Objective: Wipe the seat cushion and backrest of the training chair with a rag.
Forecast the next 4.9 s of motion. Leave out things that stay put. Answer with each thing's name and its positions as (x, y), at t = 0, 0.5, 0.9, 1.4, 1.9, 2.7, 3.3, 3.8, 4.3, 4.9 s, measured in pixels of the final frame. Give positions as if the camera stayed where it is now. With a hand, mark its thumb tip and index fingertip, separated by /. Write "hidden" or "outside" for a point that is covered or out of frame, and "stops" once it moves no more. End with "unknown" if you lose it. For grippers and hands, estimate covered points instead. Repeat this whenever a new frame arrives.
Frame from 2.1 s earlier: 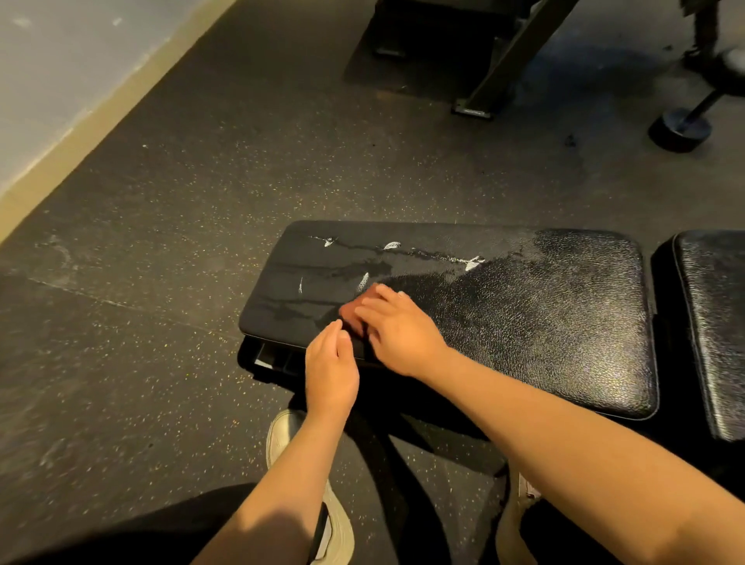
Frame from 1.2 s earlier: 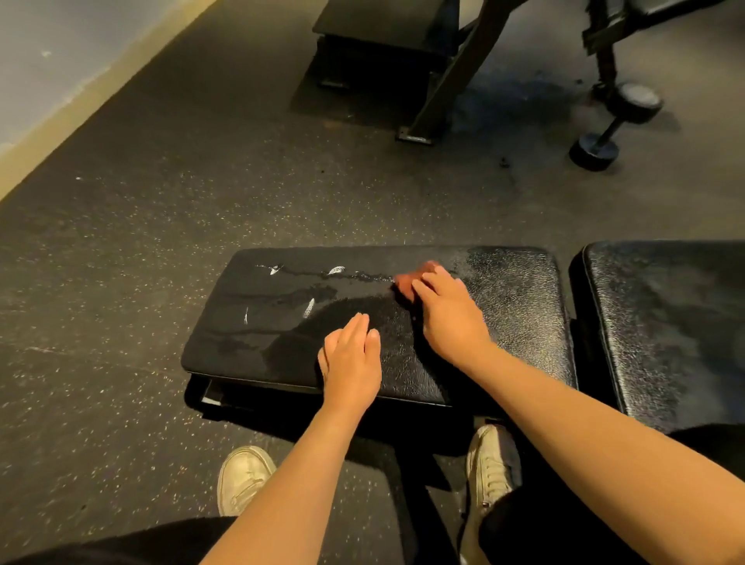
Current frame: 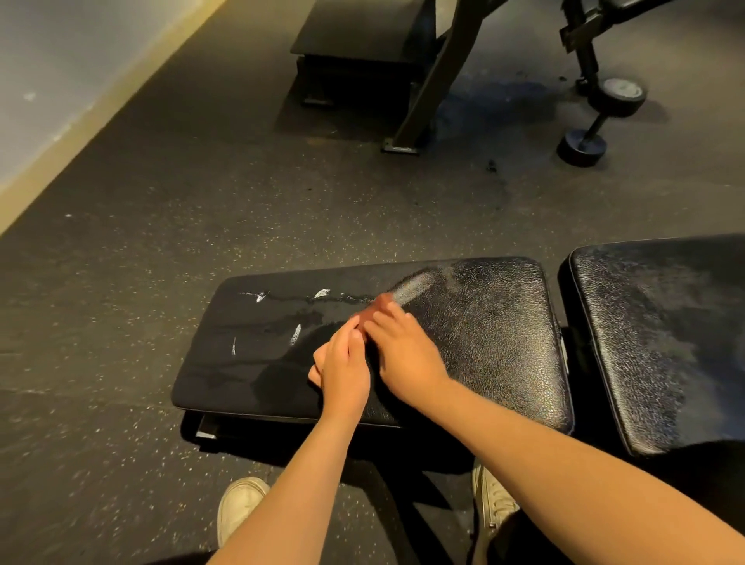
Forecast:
reddish-brown rag: (374, 310) (395, 298) (393, 295) (395, 283) (393, 282) (407, 280) (397, 286) (421, 274) (383, 275) (373, 266)
left hand: (350, 331)/(360, 319) (406, 323)/(399, 298) (402, 322)/(400, 300) (399, 302)/(402, 281) (395, 303)/(396, 282) (358, 318)/(362, 301) (381, 304)/(381, 285) (376, 309)/(379, 293) (351, 309)/(347, 295) (334, 303)/(343, 291)
right hand: (384, 350)/(370, 334) (425, 311)/(415, 301) (425, 308)/(420, 297) (421, 313)/(421, 306) (418, 312)/(415, 299) (401, 310)/(406, 294) (407, 315)/(401, 293) (429, 312)/(427, 288) (400, 302)/(395, 291) (367, 290)/(371, 281)

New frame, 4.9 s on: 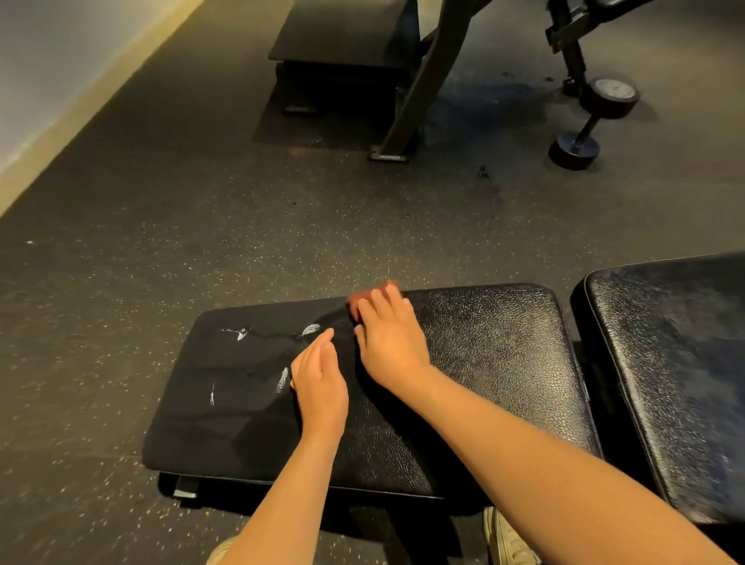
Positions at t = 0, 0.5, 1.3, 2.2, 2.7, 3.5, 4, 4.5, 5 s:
reddish-brown rag: (367, 298) (336, 325) (319, 396) (252, 451) (215, 459) (178, 462) (172, 461) (176, 458) (244, 426)
left hand: (324, 344)/(333, 327) (312, 362)/(321, 344) (282, 490)/(280, 458) (284, 471)/(277, 430) (225, 474)/(225, 445) (200, 478)/(189, 449) (184, 478)/(174, 450) (193, 473)/(183, 445) (232, 445)/(235, 414)
right hand: (360, 327)/(365, 315) (341, 363)/(330, 342) (333, 435)/(325, 410) (294, 444)/(277, 427) (267, 460)/(258, 439) (205, 475)/(191, 460) (218, 475)/(205, 457) (217, 473)/(207, 455) (260, 450)/(241, 425)

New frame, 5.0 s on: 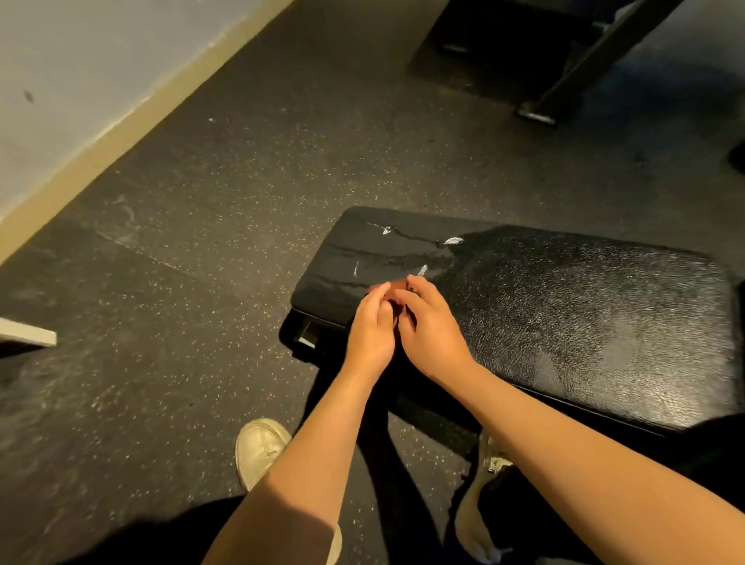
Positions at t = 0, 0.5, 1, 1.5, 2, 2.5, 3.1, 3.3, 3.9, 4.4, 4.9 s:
reddish-brown rag: (396, 292) (419, 259) (414, 257) (396, 275) (402, 268) (411, 261) (435, 245) (419, 259) (449, 225) (438, 230) (425, 237)
left hand: (383, 303)/(386, 283) (366, 299)/(366, 287) (367, 302)/(371, 293) (366, 294)/(365, 283) (380, 290)/(377, 280) (397, 278)/(393, 264) (406, 275)/(401, 264) (402, 273)/(400, 264) (391, 274)/(390, 261) (390, 282)/(390, 268) (379, 286)/(375, 271)
right hand: (407, 313)/(395, 290) (419, 289)/(412, 283) (407, 289)/(397, 270) (401, 300)/(393, 297) (408, 302)/(397, 294) (426, 291)/(413, 276) (438, 267)/(431, 269) (432, 286)/(420, 275) (452, 250)/(447, 240) (444, 251)/(436, 246) (434, 267)/(429, 252)

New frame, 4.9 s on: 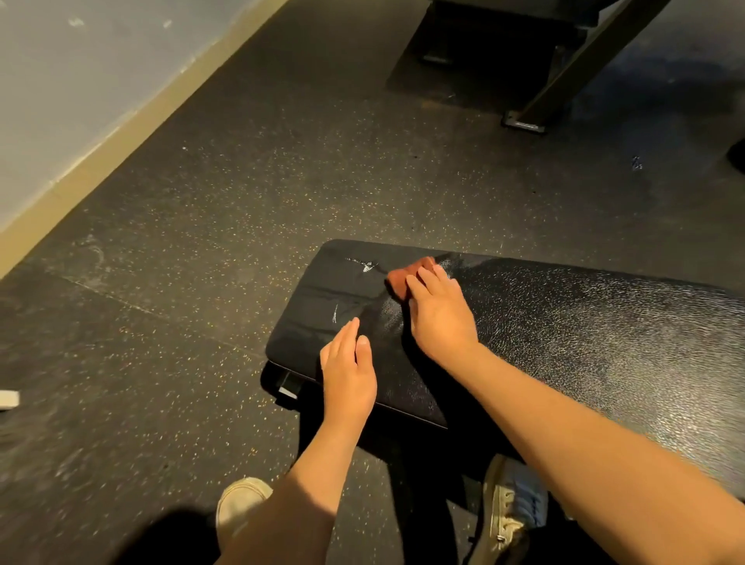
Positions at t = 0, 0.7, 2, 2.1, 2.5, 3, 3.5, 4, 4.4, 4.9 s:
reddish-brown rag: (407, 277) (377, 320) (403, 284) (421, 276) (417, 278) (403, 288) (403, 329) (399, 381) (408, 372) (402, 380)
left hand: (358, 338)/(354, 318) (359, 342)/(354, 325) (386, 307)/(385, 288) (396, 301)/(396, 283) (395, 295)/(395, 279) (382, 311)/(384, 295) (397, 328)/(391, 305) (376, 361)/(379, 352) (395, 367)/(375, 347) (386, 360)/(393, 347)
right hand: (420, 310)/(413, 293) (397, 344)/(388, 341) (407, 319)/(399, 305) (441, 300)/(432, 285) (415, 314)/(412, 305) (402, 318)/(390, 305) (418, 332)/(399, 320) (418, 375)/(409, 356) (434, 379)/(417, 355) (414, 379)/(405, 339)

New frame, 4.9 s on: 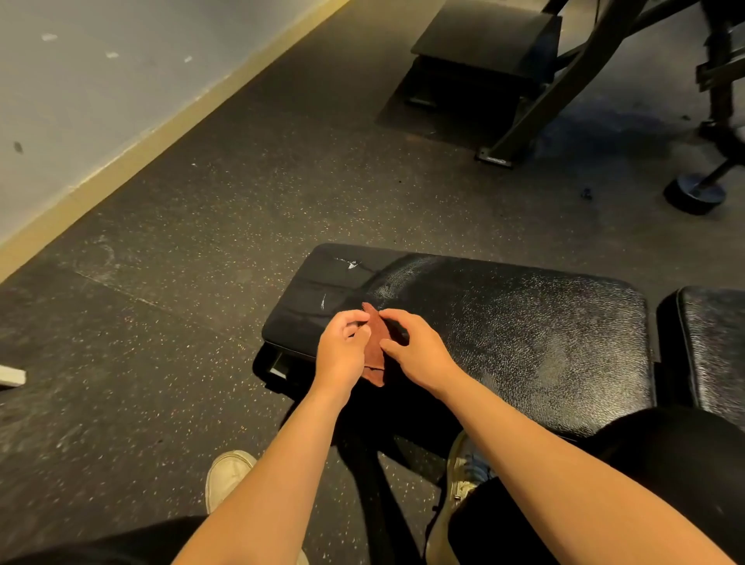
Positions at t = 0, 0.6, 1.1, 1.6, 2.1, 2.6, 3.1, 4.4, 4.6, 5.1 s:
reddish-brown rag: (375, 344) (372, 338) (365, 319) (360, 307) (359, 305) (376, 294) (400, 276) (353, 305) (352, 313) (336, 332)
left hand: (363, 326)/(369, 316) (368, 316)/(370, 303) (349, 322)/(352, 308) (344, 305)/(349, 298) (347, 310)/(351, 297) (362, 303)/(363, 291) (370, 295)/(372, 283) (346, 324)/(342, 311) (341, 340)/(339, 326) (325, 352)/(325, 337)
right hand: (384, 344)/(379, 313) (385, 326)/(375, 308) (371, 322)/(367, 307) (364, 324)/(361, 306) (364, 324)/(355, 311) (386, 308)/(379, 296) (410, 273)/(407, 273) (362, 317)/(355, 307) (355, 329)/(353, 319) (344, 349)/(337, 338)

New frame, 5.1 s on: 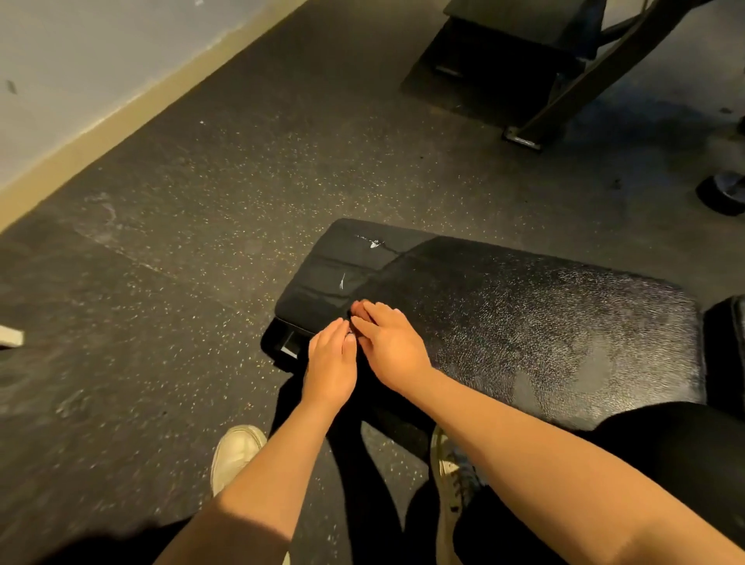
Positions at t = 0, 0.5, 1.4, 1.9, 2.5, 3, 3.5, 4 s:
reddish-brown rag: (357, 316) (341, 316) (327, 297) (341, 287) (320, 291) (323, 289) (327, 277) (323, 282)
left hand: (345, 336)/(343, 320) (321, 318)/(319, 305) (306, 307)/(311, 298) (307, 307)/(312, 298) (304, 306)/(308, 297) (305, 304)/(310, 295) (328, 296)/(330, 275) (319, 296)/(327, 284)
right hand: (365, 334)/(358, 322) (355, 314)/(347, 307) (346, 295)/(338, 293) (359, 285)/(353, 281) (330, 303)/(323, 301) (331, 302)/(325, 304) (337, 277)/(331, 268) (347, 291)/(344, 283)

